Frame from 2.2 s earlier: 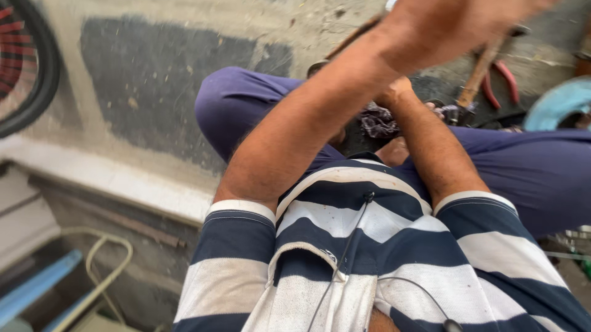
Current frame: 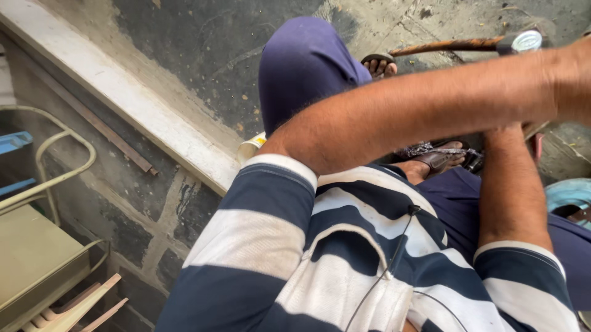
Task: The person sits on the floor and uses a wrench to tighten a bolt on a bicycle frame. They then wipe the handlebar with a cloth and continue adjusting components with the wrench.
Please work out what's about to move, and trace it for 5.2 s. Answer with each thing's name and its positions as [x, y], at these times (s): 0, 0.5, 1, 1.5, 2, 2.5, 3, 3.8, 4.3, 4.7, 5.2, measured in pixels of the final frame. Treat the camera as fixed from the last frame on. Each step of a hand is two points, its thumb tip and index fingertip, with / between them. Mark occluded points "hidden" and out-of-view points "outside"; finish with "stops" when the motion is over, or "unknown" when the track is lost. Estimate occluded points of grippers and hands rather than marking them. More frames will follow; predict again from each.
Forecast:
large silver open-end wrench: hidden [577, 129] [523, 125] outside outside outside outside outside outside outside outside
rusty blue bicycle frame with fork: [526, 42] outside outside outside outside outside outside outside [587, 60] [588, 66] outside
left hand: outside outside [590, 171]/outside outside outside outside outside [586, 114]/outside [515, 136]/[507, 88] [516, 135]/[509, 88] [522, 134]/[514, 84]
right hand: [475, 91]/[477, 65] [583, 171]/outside [535, 159]/[553, 149] [583, 194]/outside outside [587, 154]/outside [584, 153]/outside outside outside outside outside

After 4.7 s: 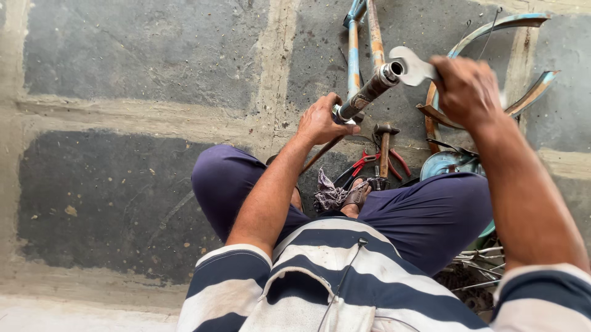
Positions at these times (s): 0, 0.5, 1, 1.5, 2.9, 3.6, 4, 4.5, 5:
large silver open-end wrench: [439, 77] [444, 86] [442, 102] [419, 99] [402, 112] [399, 114] [396, 115] stops
rusty blue bicycle frame with fork: [374, 78] [377, 75] [375, 76] [374, 74] [394, 23] [390, 20] [395, 17] [396, 20] [400, 14]
left hand: [357, 132]/[339, 106] [359, 130]/[339, 102] [359, 128]/[339, 103] [358, 128]/[337, 102] [412, 59]/[395, 63] [410, 71]/[388, 66] [413, 66]/[399, 62] [419, 68]/[406, 67] [427, 67]/[416, 64]
right hand: [434, 71]/[437, 78] [435, 81]/[438, 78] [438, 101]/[440, 105] [425, 107]/[428, 109] [395, 129]/[392, 128] stops

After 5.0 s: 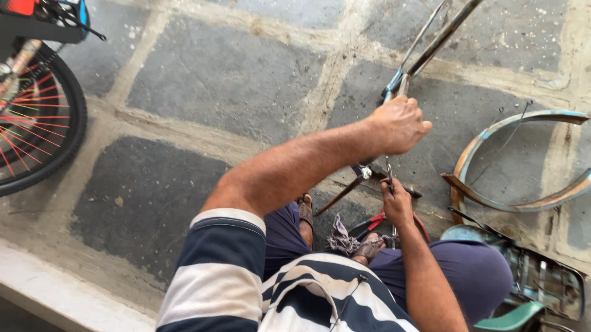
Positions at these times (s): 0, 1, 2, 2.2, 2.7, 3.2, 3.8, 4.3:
large silver open-end wrench: [390, 173] [424, 150] [428, 147] [434, 150] [431, 152] [426, 149] [451, 129] [467, 167]
rusty blue bicycle frame with fork: [403, 88] [391, 126] [392, 130] [391, 130] [390, 129] [389, 128] [395, 129] [409, 143]
left hand: [418, 133]/[409, 129] [370, 163]/[355, 150] [371, 163]/[356, 152] [371, 162]/[355, 152] [371, 162]/[357, 150] [371, 161]/[356, 151] [373, 165]/[360, 153] [385, 176]/[372, 166]
right hand: [384, 183]/[385, 182] [424, 155]/[432, 155] [420, 142]/[424, 137] [430, 154]/[435, 150] [431, 160]/[436, 149] [430, 146]/[429, 141] [429, 126]/[426, 119] [454, 159]/[459, 156]

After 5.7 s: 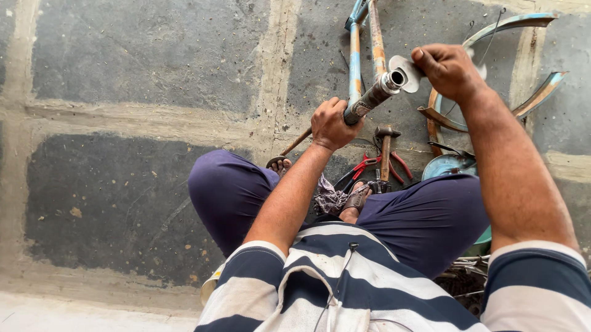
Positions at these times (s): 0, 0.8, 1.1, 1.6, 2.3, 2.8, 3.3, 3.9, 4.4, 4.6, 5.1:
large silver open-end wrench: [436, 70] [444, 71] [443, 78] [436, 83] [450, 97] [461, 93] [447, 98] [383, 136] [353, 154] [353, 156] [398, 131]
rusty blue bicycle frame with fork: [377, 83] [380, 77] [376, 70] [375, 71] [384, 70] [386, 66] [377, 64] [381, 66] [385, 73] [380, 69] [388, 50]
left hand: [360, 115]/[346, 114] [373, 109]/[350, 109] [374, 106]/[350, 105] [371, 104]/[350, 105] [378, 106]/[356, 103] [376, 111]/[356, 109] [372, 102]/[349, 100] [370, 108]/[347, 105] [365, 121]/[346, 110] [363, 117]/[343, 106] [351, 112]/[333, 104]
right hand: [413, 52]/[415, 73] [429, 76]/[452, 72] [429, 82]/[450, 89] [424, 84]/[443, 90] [429, 91]/[446, 97] [429, 94]/[449, 91] [422, 90]/[446, 103] [425, 90]/[397, 108] [345, 142]/[352, 147] [341, 135]/[343, 135] [337, 132]/[344, 125]

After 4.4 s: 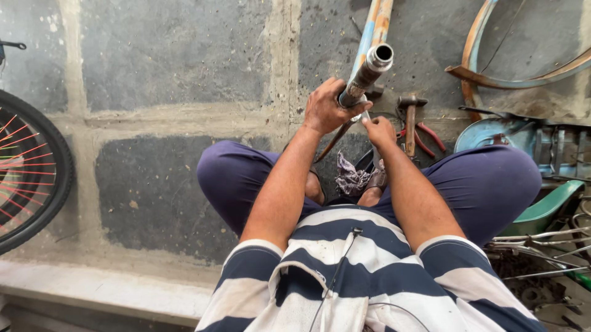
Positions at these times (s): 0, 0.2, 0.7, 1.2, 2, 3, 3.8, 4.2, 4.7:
large silver open-end wrench: [371, 134] [369, 138] [389, 103] stops
rusty blue bicycle frame with fork: [369, 63] [362, 59] [359, 45] [364, 20] [375, 61] [422, 40] [409, 41] stops
chrome handlebar with green grips: [545, 258] [545, 258] [545, 258] [545, 258] [545, 258] [545, 258] [545, 258] [578, 220] outside
left hand: [370, 107]/[349, 95] [366, 103]/[345, 91] [351, 99]/[330, 93] [344, 115]/[321, 108] [350, 99]/[330, 83] [372, 121]/[359, 103] [362, 112]/[350, 97] [366, 113]/[358, 102] [401, 128]/[397, 118]
right hand: [363, 120]/[373, 124] [356, 114]/[360, 113] [353, 111]/[362, 100] [356, 92]/[358, 78] [495, 162]/[511, 151] [537, 214]/[536, 226] [490, 222]/[507, 218] [453, 219]/[467, 213] outside

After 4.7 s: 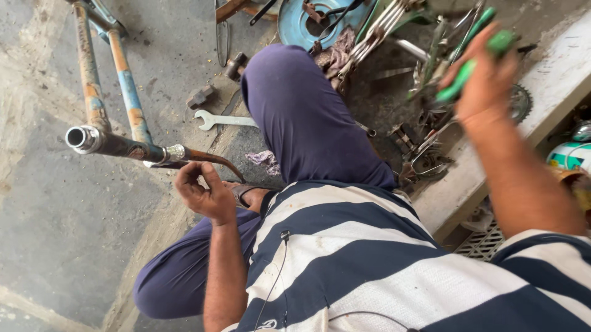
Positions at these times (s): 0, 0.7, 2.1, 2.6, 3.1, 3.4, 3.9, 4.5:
chrome handlebar with green grips: [434, 60] [422, 50] [383, 100] [403, 96] [422, 142] [435, 130] [441, 157] [462, 164]
left hand: [206, 164]/[193, 164] [412, 99]/[388, 42] [392, 107]/[354, 76] [398, 85]/[383, 52] [417, 76]/[425, 83] [428, 95]/[424, 103] [434, 118]/[430, 126] [380, 72]/[415, 79]
right hand: [486, 38]/[464, 64] outside [381, 42]/[372, 40] [408, 32]/[394, 43] [436, 82]/[425, 72] [429, 57]/[417, 65] [446, 88]/[449, 72] [444, 139]/[454, 117]

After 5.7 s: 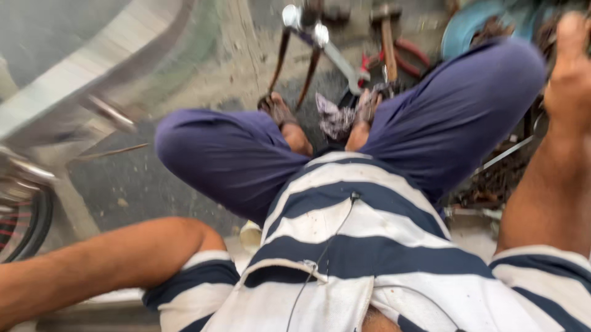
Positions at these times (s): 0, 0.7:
right hand: [548, 37]/[559, 32] [376, 129]/[375, 125]

